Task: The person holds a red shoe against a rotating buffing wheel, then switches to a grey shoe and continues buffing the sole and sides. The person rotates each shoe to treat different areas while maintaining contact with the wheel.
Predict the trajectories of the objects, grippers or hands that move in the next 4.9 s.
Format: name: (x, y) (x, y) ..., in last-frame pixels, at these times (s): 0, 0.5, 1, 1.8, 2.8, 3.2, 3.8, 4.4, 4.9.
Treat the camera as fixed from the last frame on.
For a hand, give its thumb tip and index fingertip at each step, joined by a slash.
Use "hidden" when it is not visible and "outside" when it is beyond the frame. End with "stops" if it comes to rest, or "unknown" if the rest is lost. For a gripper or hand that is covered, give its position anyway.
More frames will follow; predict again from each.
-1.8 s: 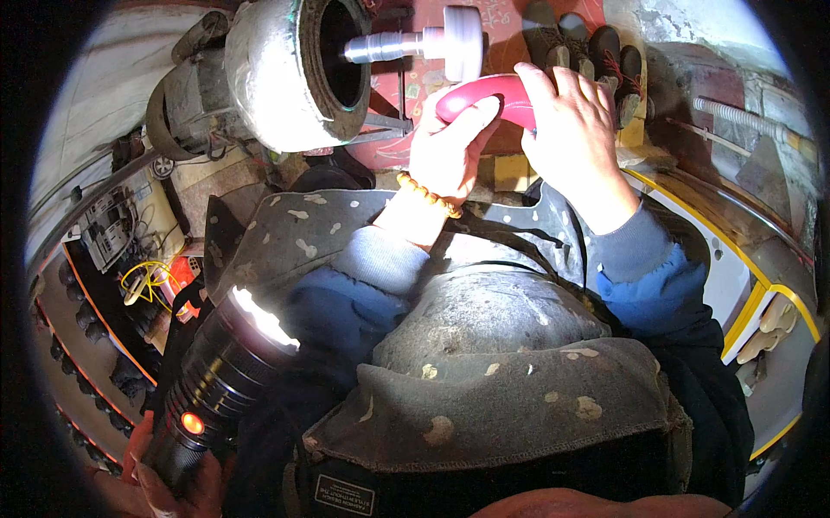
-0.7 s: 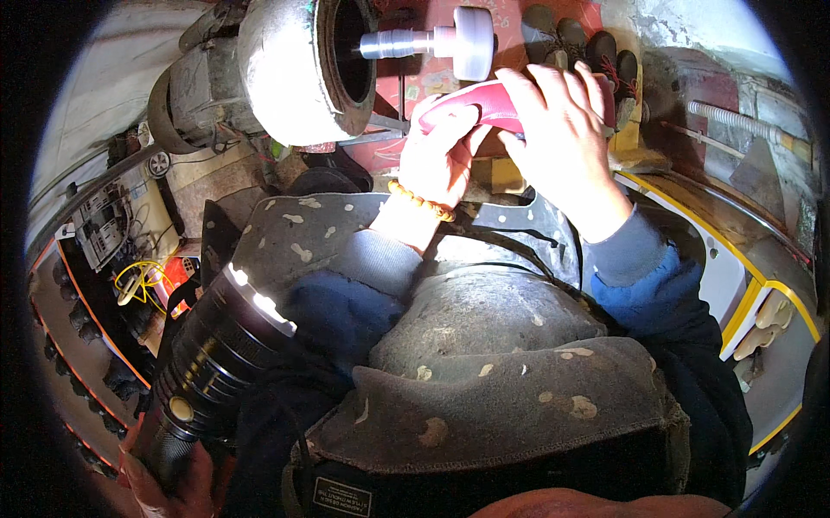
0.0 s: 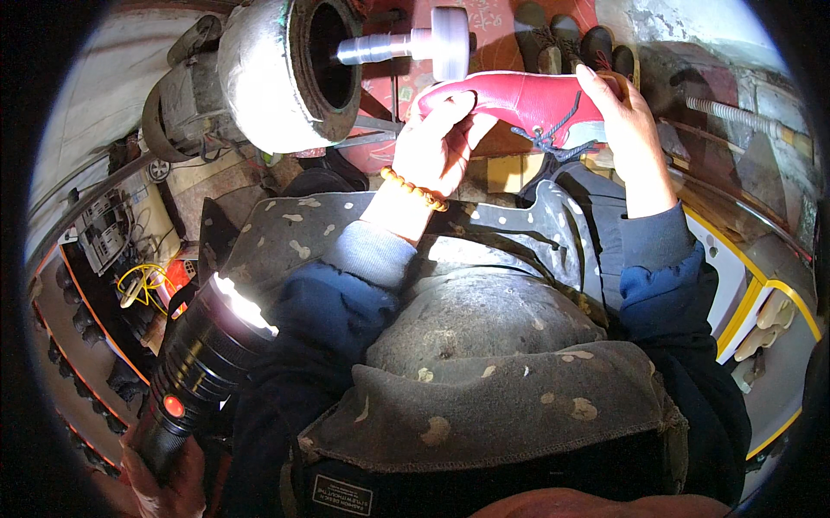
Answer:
red lace-up shoe: (525, 104) (512, 103) (513, 100) (491, 104) (472, 106) (463, 109) (466, 143) (540, 227) (603, 258)
left hand: (463, 98)/(456, 82) (449, 101)/(455, 81) (446, 101)/(455, 83) (427, 118)/(428, 94) (406, 124)/(413, 99) (397, 127)/(415, 98) (401, 171)/(393, 119) (457, 226)/(493, 190) (434, 211)/(436, 201)
right hand: (581, 70)/(582, 75) (563, 66)/(563, 69) (563, 61)/(563, 66) (537, 65)/(538, 61) (533, 84)/(523, 63) (520, 82)/(513, 64) (517, 148)/(507, 109) (586, 268)/(606, 209) (600, 271)/(600, 269)

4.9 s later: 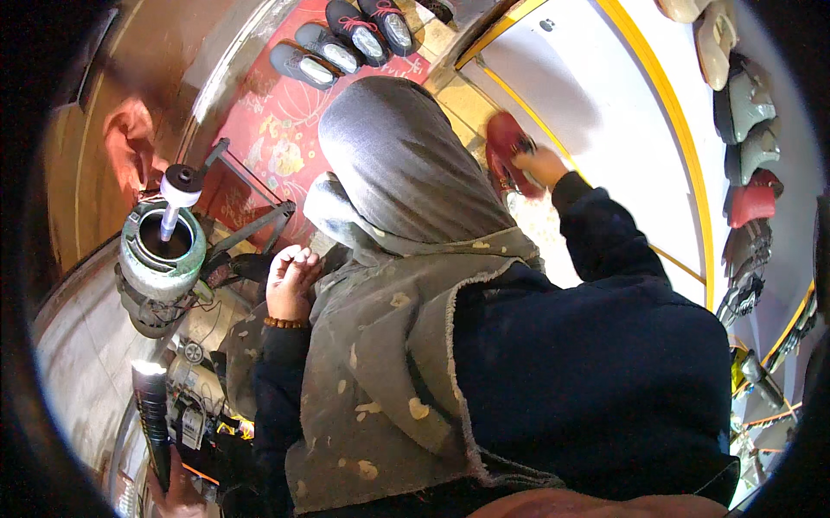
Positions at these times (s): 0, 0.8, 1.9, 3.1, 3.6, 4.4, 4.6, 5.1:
grey lace-up shoe: (302, 65) (302, 65) (286, 75) (264, 188) (262, 191) (252, 180) stops
left hand: (296, 257)/(297, 248) (316, 253)/(312, 244) (309, 209)/(309, 193) (255, 188)/(229, 184) (252, 190)/(232, 189) (233, 189)/(247, 176) stops
right hand: (516, 163)/(522, 159) (392, 63)/(396, 64) (290, 76)/(293, 70) (256, 229)/(240, 173) (251, 233)/(233, 177) (243, 208)/(247, 195) (240, 207)/(240, 193) (252, 208)/(259, 205)

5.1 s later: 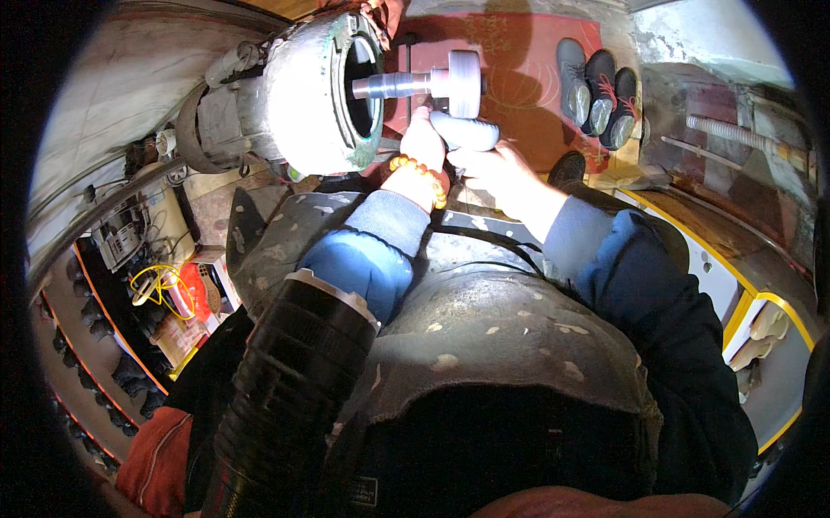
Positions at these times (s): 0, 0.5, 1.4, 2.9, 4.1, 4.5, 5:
grey lace-up shoe: (464, 132) (476, 136) (455, 132) (466, 181) (464, 195) (470, 170) (477, 149)
left hand: (419, 108)/(439, 109) (424, 105)/(444, 115) (419, 118)/(444, 106) (475, 174)/(443, 120) (433, 145)/(485, 155) (435, 139)/(461, 135) (426, 103)/(452, 97)
right hand: (452, 158)/(449, 154) (460, 156)/(457, 143) (439, 142)/(433, 132) (460, 219)/(488, 127) (490, 219)/(491, 148) (474, 200)/(492, 165) (459, 193)/(497, 125)

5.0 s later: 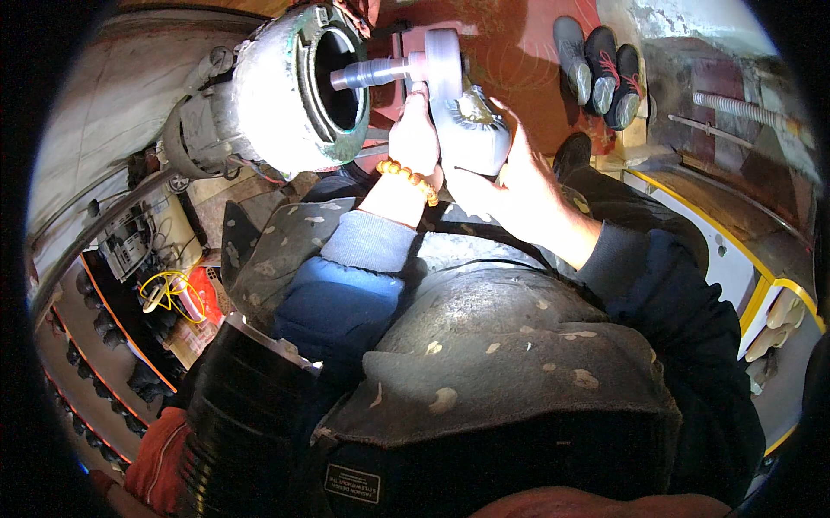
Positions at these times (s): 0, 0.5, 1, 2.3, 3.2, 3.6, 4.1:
grey lace-up shoe: (471, 133) (477, 134) (457, 123) (446, 122) (452, 150) (445, 141) (451, 138)
left hand: (414, 89)/(442, 81) (424, 87)/(446, 89) (417, 81)/(441, 84) (403, 93)/(433, 87) (407, 112)/(442, 101) (405, 117)/(442, 106) (405, 96)/(440, 86)
right hand: (452, 181)/(490, 106) (458, 174)/(492, 106) (447, 147)/(468, 109) (441, 154)/(464, 111) (435, 208)/(479, 111) (436, 193)/(474, 103) (442, 183)/(477, 98)

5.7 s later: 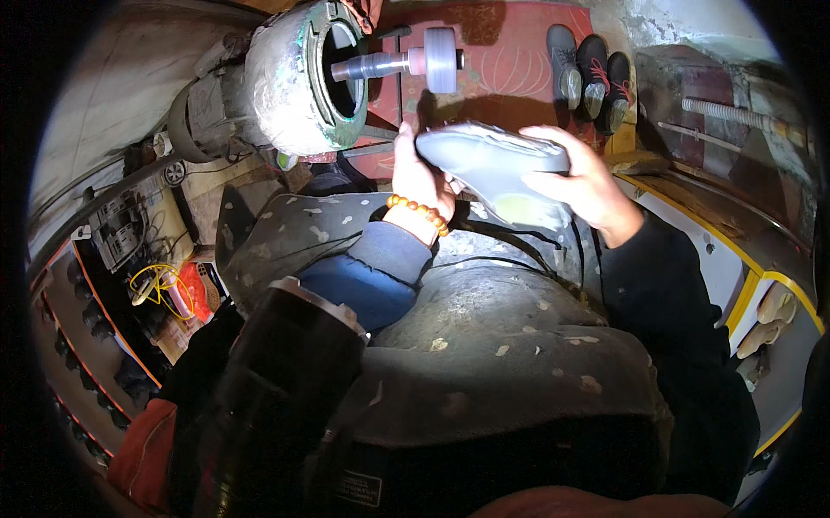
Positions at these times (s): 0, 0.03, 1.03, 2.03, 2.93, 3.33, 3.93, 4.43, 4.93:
grey lace-up shoe: (499, 166) (504, 171) (532, 126) (519, 120) (494, 122) (506, 116) (485, 119) (490, 114) (475, 120)
left hand: (421, 119)/(451, 121) (415, 124)/(453, 125) (490, 107)/(466, 94) (463, 110)/(448, 94) (428, 123)/(431, 103) (441, 115)/(443, 99) (414, 125)/(429, 104) (427, 127)/(428, 108) (399, 136)/(408, 114)
right hand: (524, 176)/(519, 136) (542, 182)/(531, 141) (588, 109)/(576, 112) (571, 91)/(568, 95) (539, 91)/(548, 78) (552, 84)/(562, 74) (523, 84)/(537, 63) (528, 79)/(533, 65) (507, 84)/(514, 68)

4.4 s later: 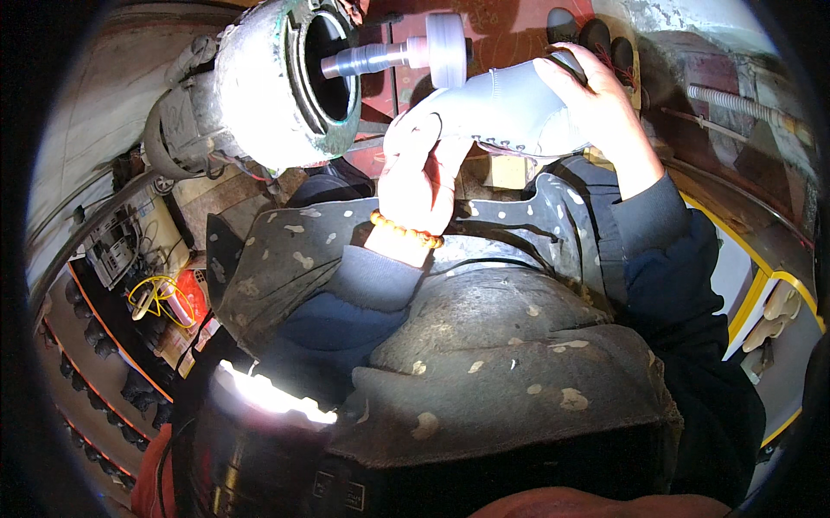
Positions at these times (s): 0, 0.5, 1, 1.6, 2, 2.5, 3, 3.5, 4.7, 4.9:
grey lace-up shoe: (497, 109) (481, 115) (477, 127) (487, 109) (464, 120) (469, 120) (447, 132) (461, 118) (443, 131) (443, 128)
left hand: (428, 125)/(428, 103) (398, 138)/(406, 111) (441, 131)/(454, 109) (459, 116)/(466, 93) (435, 126)/(443, 107) (434, 124)/(447, 106) (411, 137)/(426, 122) (434, 118)/(442, 104) (400, 118)/(426, 107) (401, 114)/(428, 105)
right hand: (538, 70)/(541, 54) (515, 76)/(520, 57) (513, 95)/(518, 71) (535, 86)/(543, 64) (511, 91)/(507, 69) (518, 89)/(515, 69) (493, 104)/(496, 82) (510, 94)/(510, 73) (472, 119)/(467, 97) (472, 114)/(467, 95)

